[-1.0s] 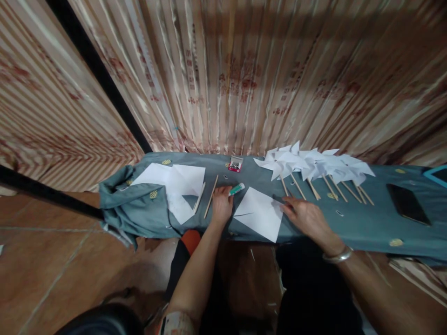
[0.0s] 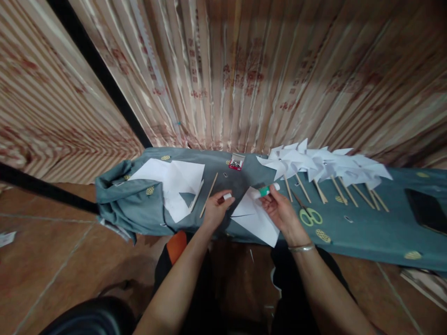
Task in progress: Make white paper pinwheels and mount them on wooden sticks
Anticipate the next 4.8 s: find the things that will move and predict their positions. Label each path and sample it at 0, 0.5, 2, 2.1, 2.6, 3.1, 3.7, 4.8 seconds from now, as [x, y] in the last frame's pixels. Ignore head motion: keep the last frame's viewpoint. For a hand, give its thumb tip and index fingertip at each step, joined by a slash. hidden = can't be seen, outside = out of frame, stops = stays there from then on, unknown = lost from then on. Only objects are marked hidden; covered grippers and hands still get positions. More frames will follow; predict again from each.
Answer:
green and white glue stick: [266, 191] [277, 191] [286, 199] [287, 200] [287, 201] [285, 202] hidden [269, 200]
white paper square with diagonal slits: [256, 215] [256, 215] [263, 213] [265, 212] [263, 210] [261, 210] stops
left hand: [235, 198]/[232, 193] [228, 199]/[231, 187] [255, 240]/[263, 216] [258, 238]/[265, 216] [260, 233]/[265, 217] [262, 241]/[265, 218] [261, 244]/[266, 218] [257, 242]/[267, 216]
right hand: [270, 186]/[268, 191] [277, 190]/[274, 192] [286, 195]/[281, 200] [286, 194]/[282, 200] [285, 197]/[285, 201] [283, 198]/[280, 203] unknown

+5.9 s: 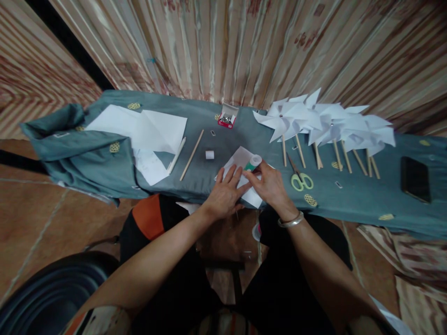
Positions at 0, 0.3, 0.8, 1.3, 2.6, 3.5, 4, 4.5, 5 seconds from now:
green and white glue stick: [253, 164] [253, 165] [254, 169] [258, 170] [254, 166] [274, 153] [256, 147] [247, 151] [244, 154]
small white glue stick cap: [210, 154] [210, 154] [210, 154] [210, 154] [210, 154] [210, 154] [209, 154] [215, 155] [221, 153]
left hand: [241, 206]/[252, 182] [240, 206]/[251, 182] [240, 207]/[252, 182] [240, 206]/[255, 182] [240, 205]/[254, 183] [239, 206]/[253, 184] [209, 163]/[213, 148] [214, 161]/[215, 151] [223, 161]/[223, 149]
right hand: [244, 170]/[247, 168] [244, 172]/[248, 169] [247, 173]/[250, 173] [251, 176]/[254, 174] [245, 171]/[249, 169] [260, 157]/[261, 159] [256, 142]/[252, 147] [248, 149]/[250, 150] [247, 154]/[247, 151]

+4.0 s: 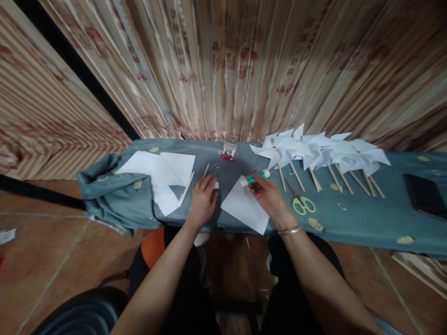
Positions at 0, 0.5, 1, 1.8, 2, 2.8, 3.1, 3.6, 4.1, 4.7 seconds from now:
green and white glue stick: [255, 178] [247, 182] [245, 185] [240, 191] [237, 192] [227, 179] stops
small white glue stick cap: [216, 185] [221, 186] [225, 185] [226, 193] [222, 195] [216, 182] stops
left hand: [216, 193]/[220, 179] [221, 191]/[221, 182] [228, 191]/[227, 180] [228, 198]/[229, 187] [230, 199]/[231, 189] [219, 184]/[221, 173] [246, 224]/[250, 208] [247, 220]/[251, 219] [248, 223]/[252, 216] [247, 218]/[253, 215]
right hand: [255, 174]/[252, 177] [248, 181]/[251, 180] [247, 185]/[247, 181] [239, 191]/[241, 188] [237, 192]/[238, 188] [271, 232]/[259, 213] [270, 229]/[260, 214] [261, 233]/[261, 215] [258, 215]/[259, 217] [257, 210]/[256, 211]

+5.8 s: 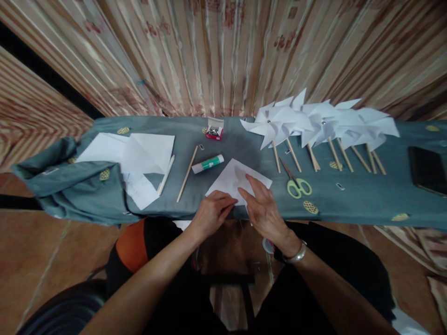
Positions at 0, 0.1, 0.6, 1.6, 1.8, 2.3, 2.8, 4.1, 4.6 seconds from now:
white paper square with diagonal slits: [238, 187] [238, 186] [238, 184] [248, 187] [250, 187] [249, 187] [250, 194] [247, 190] [248, 190]
left hand: [233, 205]/[241, 203] [233, 205]/[241, 203] [232, 207]/[239, 204] [226, 194]/[233, 192] [233, 195]/[239, 191] [246, 211]/[249, 209] [241, 218]/[242, 217] [240, 215]/[247, 210] [240, 215]/[247, 211]
right hand: [251, 202]/[236, 190] [250, 202]/[235, 191] [244, 204]/[229, 190] [272, 194]/[268, 187] [275, 200]/[267, 193] [284, 203]/[268, 193] [259, 217]/[253, 214] [251, 199]/[250, 204] [252, 200]/[250, 202]

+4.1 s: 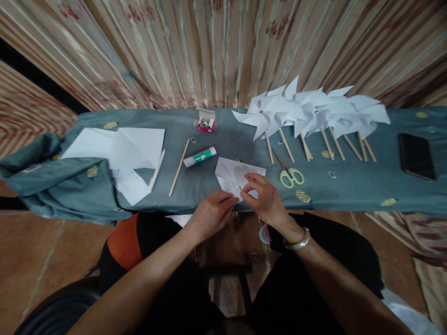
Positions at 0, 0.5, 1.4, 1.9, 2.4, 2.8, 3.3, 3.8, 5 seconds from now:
left hand: [232, 206]/[240, 202] [233, 207]/[240, 202] [233, 207]/[240, 202] [232, 209]/[239, 204] [231, 208]/[238, 204] [231, 207]/[237, 202] [222, 193]/[231, 189] [246, 213]/[247, 204] [235, 206]/[244, 197]
right hand: [244, 191]/[243, 195] [244, 192]/[243, 194] [244, 193]/[233, 187] [247, 198]/[231, 189] [239, 196]/[228, 189] [253, 175]/[248, 161] [264, 178]/[259, 171] [267, 187]/[265, 180] [247, 187]/[246, 190]

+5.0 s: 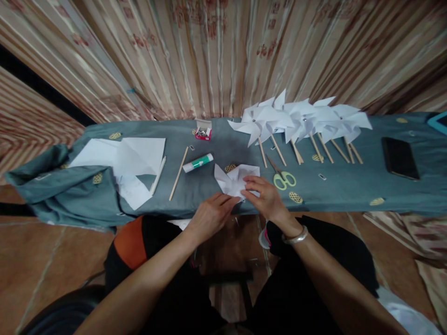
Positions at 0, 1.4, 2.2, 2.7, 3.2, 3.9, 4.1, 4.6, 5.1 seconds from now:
right hand: [243, 190]/[242, 193] [242, 192]/[239, 191] [242, 193]/[235, 186] [244, 195]/[232, 188] [241, 195]/[232, 188] [242, 194]/[231, 189] [240, 196]/[231, 189] [240, 195]/[231, 188] [252, 180]/[244, 168]

